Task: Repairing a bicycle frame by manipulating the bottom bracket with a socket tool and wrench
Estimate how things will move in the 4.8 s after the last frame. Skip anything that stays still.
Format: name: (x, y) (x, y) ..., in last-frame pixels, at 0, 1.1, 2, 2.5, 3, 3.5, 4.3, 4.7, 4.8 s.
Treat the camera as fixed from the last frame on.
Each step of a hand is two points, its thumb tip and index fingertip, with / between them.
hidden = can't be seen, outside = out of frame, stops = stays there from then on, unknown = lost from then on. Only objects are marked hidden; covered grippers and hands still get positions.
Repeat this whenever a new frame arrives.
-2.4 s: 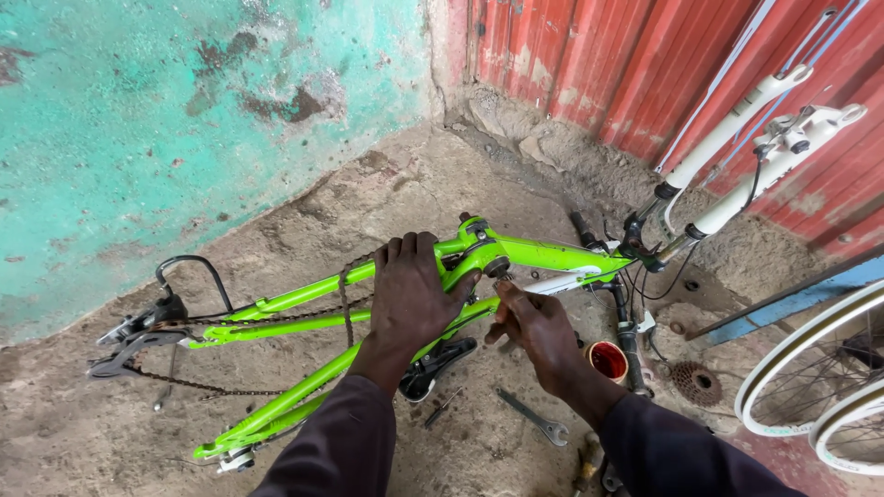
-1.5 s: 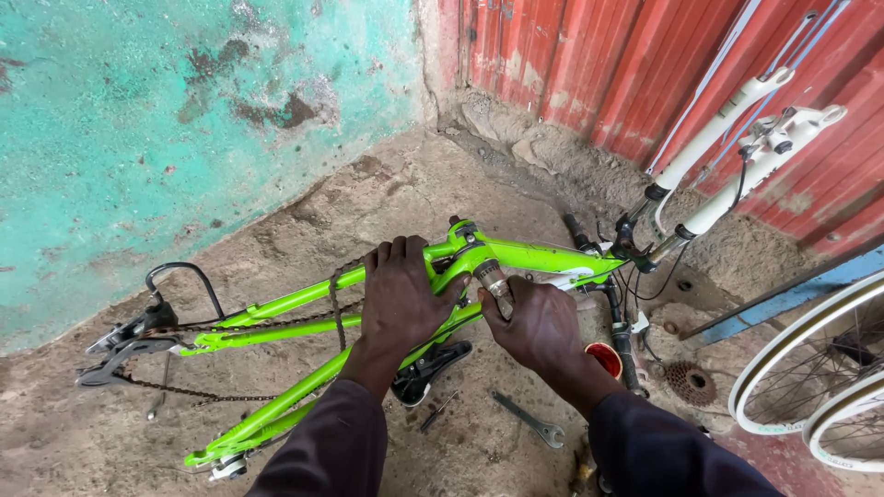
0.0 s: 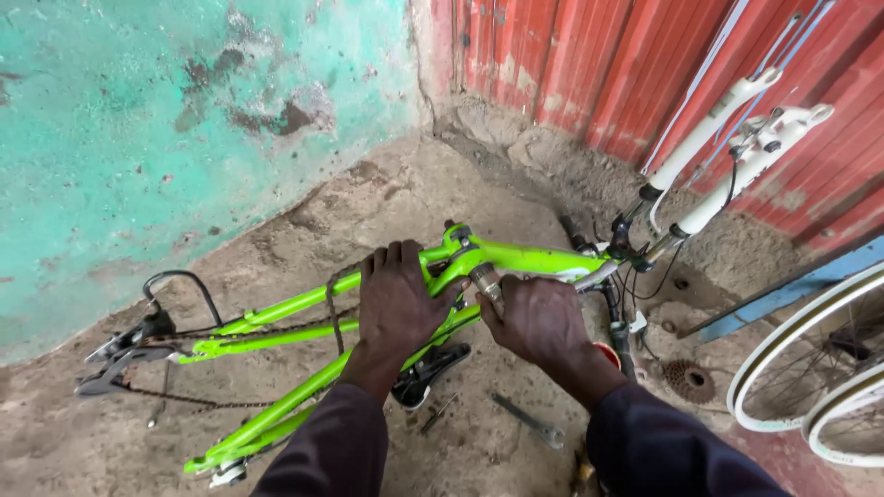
right hand: (484, 301)/(512, 305) (474, 296)/(498, 312) (494, 273)/(482, 306) (473, 290)/(500, 307) (479, 299)/(505, 293) (478, 299)/(502, 293) (489, 285)/(465, 310) (476, 294)/(501, 305) (479, 296)/(504, 299)

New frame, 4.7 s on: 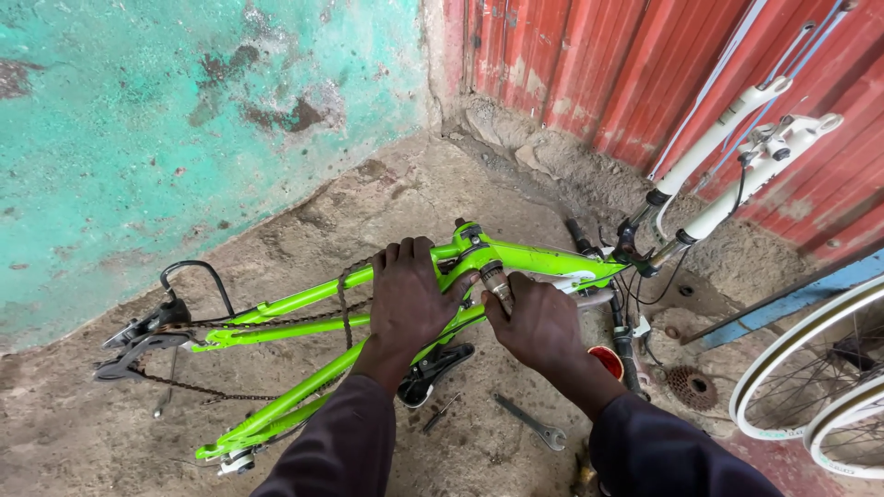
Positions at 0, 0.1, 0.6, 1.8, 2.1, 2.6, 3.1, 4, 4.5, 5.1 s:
metal socket wrench with bottom bracket socket: (503, 291) (503, 290) (503, 291) (518, 318) (520, 308) (511, 303) (503, 296) (507, 299) (504, 295) (496, 287)
left hand: (477, 274)/(431, 257) (478, 279)/(432, 258) (478, 276)/(431, 255) (489, 287)/(424, 253) (479, 297)/(432, 255) (469, 290)/(432, 253) (467, 288)/(433, 254) (461, 288)/(432, 255) (463, 291)/(434, 254) (450, 285)/(433, 251)
right hand: (488, 293)/(511, 305) (490, 295)/(515, 299) (485, 291)/(508, 290) (486, 319)/(490, 334) (495, 302)/(512, 336) (494, 302)/(523, 312) (489, 296)/(514, 302) (478, 284)/(500, 314) (494, 300)/(520, 307) (490, 292)/(502, 316)

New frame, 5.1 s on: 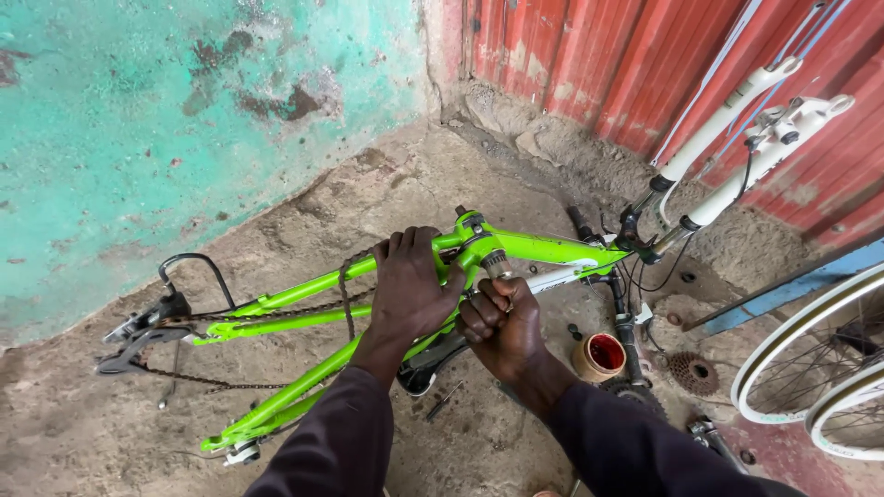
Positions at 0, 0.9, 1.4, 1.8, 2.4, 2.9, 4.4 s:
right hand: (497, 283)/(509, 307) (511, 289)/(529, 296) (512, 282)/(522, 290) (493, 291)/(522, 282) (487, 281)/(517, 279) (506, 262)/(480, 284) (488, 279)/(513, 275)

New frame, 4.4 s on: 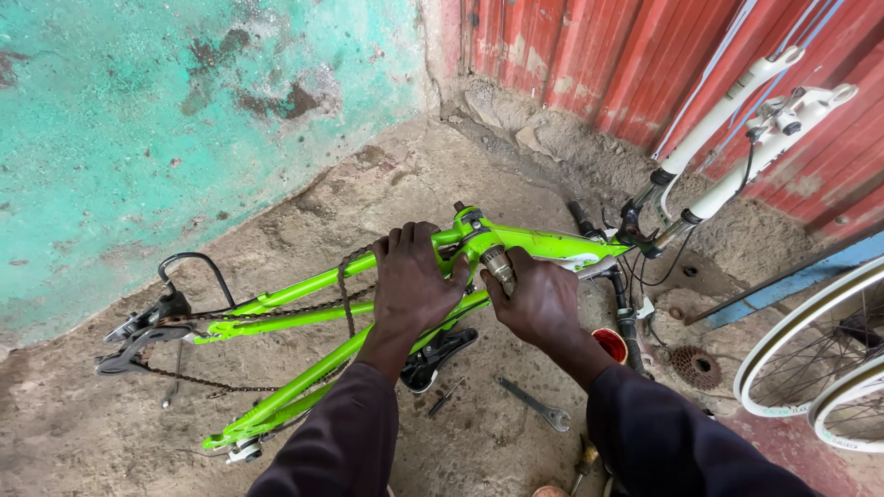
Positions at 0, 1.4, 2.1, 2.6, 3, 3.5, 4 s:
right hand: (486, 274)/(511, 270) (490, 282)/(513, 273) (481, 266)/(475, 280) (484, 273)/(498, 279) (491, 283)/(514, 280) (488, 279)/(510, 280) (482, 271)/(484, 278)

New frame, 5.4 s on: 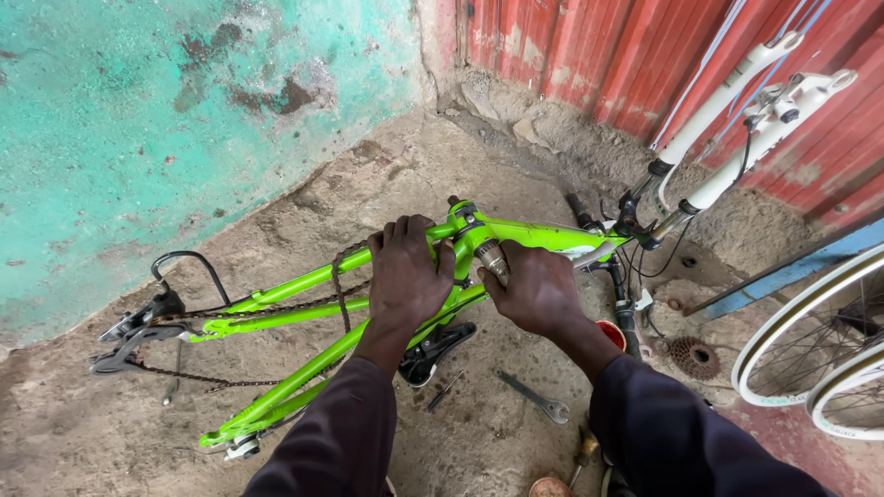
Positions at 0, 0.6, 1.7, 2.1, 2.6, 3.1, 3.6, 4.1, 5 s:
metal socket wrench with bottom bracket socket: (499, 271) (500, 264) (507, 280) (495, 289) (494, 272) (496, 270) (496, 269) (495, 263) (498, 271)
left hand: (446, 245)/(430, 232) (444, 249)/(430, 234) (468, 260)/(438, 221) (463, 255)/(438, 222) stops
right hand: (478, 273)/(506, 268) (482, 260)/(464, 276) (503, 291)/(517, 287) (491, 306)/(506, 291) (491, 284)/(506, 273) (493, 282)/(508, 270) (494, 276)/(507, 266) (477, 272)/(477, 274) (486, 273)/(503, 273)

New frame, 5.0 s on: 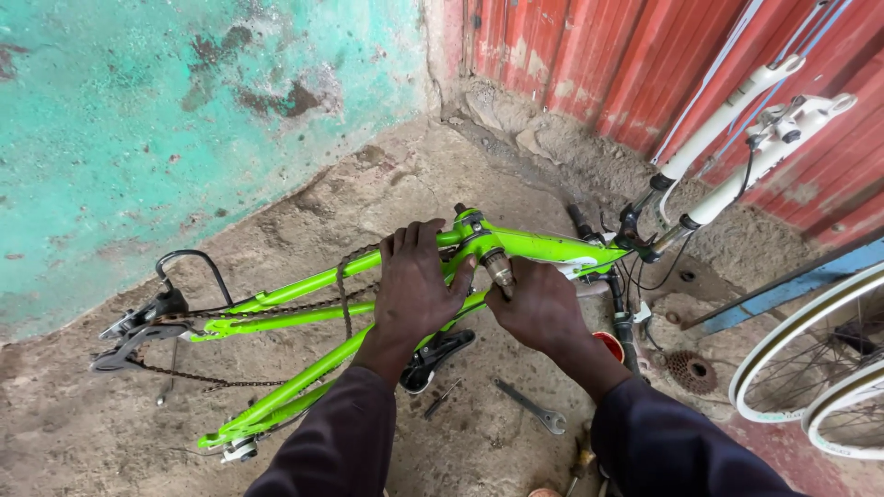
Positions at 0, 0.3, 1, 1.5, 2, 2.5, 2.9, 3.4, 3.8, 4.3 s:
metal socket wrench with bottom bracket socket: (504, 279) (501, 275) (515, 288) (527, 287) (512, 291) (516, 292) (523, 297) (529, 290) stops
left hand: (471, 262)/(443, 226) (475, 271)/(446, 234) (534, 312)/(466, 258) (527, 301)/(461, 265) (522, 301)/(457, 259) (526, 313)/(456, 257) (520, 317)/(460, 258) (525, 308)/(459, 257) (524, 303)/(460, 254) (529, 300)/(462, 259)
right hand: (493, 281)/(509, 281) (497, 279)/(513, 277) (525, 307)/(523, 263) (533, 304)/(573, 279) (506, 306)/(511, 311) (523, 311)/(505, 333) (535, 305)/(573, 296) (539, 301)/(583, 272) (535, 295)/(583, 262) (545, 294)/(578, 279)

